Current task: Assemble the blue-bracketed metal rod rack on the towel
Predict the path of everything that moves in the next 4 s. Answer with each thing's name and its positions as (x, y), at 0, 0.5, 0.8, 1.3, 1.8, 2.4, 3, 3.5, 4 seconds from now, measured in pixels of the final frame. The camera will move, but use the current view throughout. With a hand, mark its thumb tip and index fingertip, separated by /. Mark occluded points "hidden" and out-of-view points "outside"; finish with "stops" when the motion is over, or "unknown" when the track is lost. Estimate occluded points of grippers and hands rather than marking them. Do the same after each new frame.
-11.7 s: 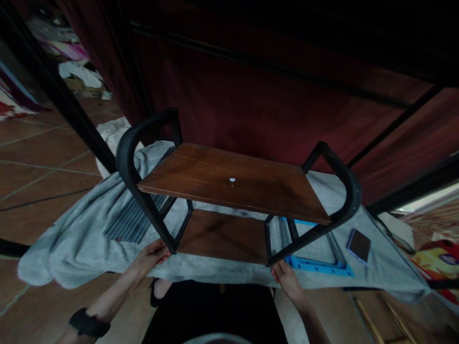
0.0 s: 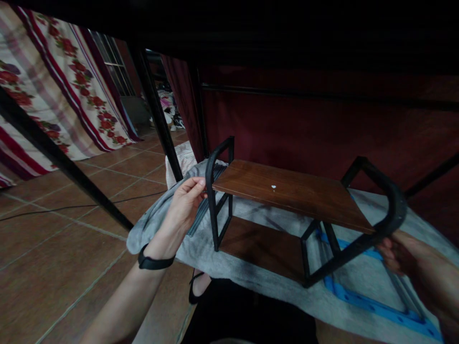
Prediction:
small dark screw: (385, 236) (391, 237) (394, 234) (389, 234) (387, 234) (382, 235) (391, 233) hidden hidden
left hand: (208, 181)/(206, 182) (208, 180)/(207, 183) (207, 180)/(207, 180) (208, 180)/(207, 181) (205, 178)/(207, 181) (206, 179)/(207, 183) (206, 174)/(206, 176) (232, 152)/(231, 154) (230, 159)/(229, 161)
right hand: (383, 229)/(388, 252) (389, 227)/(391, 250) (395, 231)/(393, 247) (392, 231)/(386, 239) (387, 225)/(383, 243) (380, 226)/(384, 250) (388, 217)/(387, 240) (353, 180)/(350, 189) (345, 183)/(349, 192)

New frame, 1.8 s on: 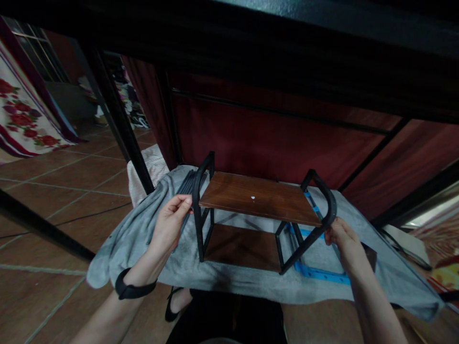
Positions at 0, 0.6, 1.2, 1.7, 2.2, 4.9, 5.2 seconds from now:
left hand: (193, 198)/(194, 200) (194, 199)/(194, 202) (192, 192)/(191, 193) (214, 168)/(213, 169) (212, 174)/(211, 175) unknown
right hand: (329, 220)/(328, 232) (326, 220)/(329, 237) (330, 214)/(331, 229) (309, 187)/(307, 193) (304, 189)/(307, 195) (303, 186)/(306, 193) (306, 188)/(306, 191)

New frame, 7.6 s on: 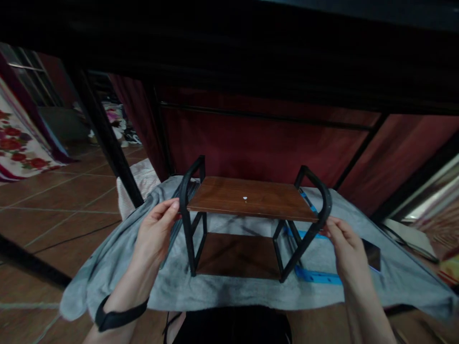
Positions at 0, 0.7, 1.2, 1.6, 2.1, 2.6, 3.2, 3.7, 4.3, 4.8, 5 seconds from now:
left hand: (184, 202)/(182, 199) (184, 203)/(179, 197) (183, 203)/(176, 198) (180, 202)/(176, 198) (184, 202)/(180, 200) (181, 201)/(179, 199) (181, 202)/(182, 202) (180, 208)/(180, 201) (193, 246)/(192, 249) (197, 262)/(193, 266) (197, 263)/(193, 268)
right hand: (329, 221)/(323, 220) (329, 217)/(320, 216) (326, 218)/(318, 219) (325, 217)/(319, 219) (327, 215)/(322, 224) (325, 212)/(323, 224) (325, 214)/(328, 231) (330, 222)/(330, 233) (297, 258)/(298, 264) (290, 272)/(292, 281) (290, 272)/(292, 281)

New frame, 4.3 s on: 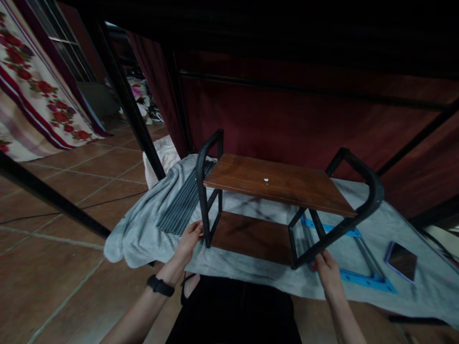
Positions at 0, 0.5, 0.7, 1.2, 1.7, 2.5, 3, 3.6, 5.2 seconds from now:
left hand: (208, 222)/(206, 224) (210, 237)/(207, 239) (211, 237)/(206, 240) (210, 241)/(205, 242) (209, 241)/(205, 243) (211, 242)/(207, 244) (211, 239)/(206, 242) (210, 241)/(207, 242) (206, 218)/(206, 216)
right hand: (314, 249)/(314, 255) (303, 261)/(303, 269) (303, 260)/(303, 269) (300, 261)/(301, 268) (298, 259)/(301, 268) (301, 268)/(303, 268) (301, 268)/(304, 274) (302, 268)/(305, 269) (304, 236)/(303, 237)

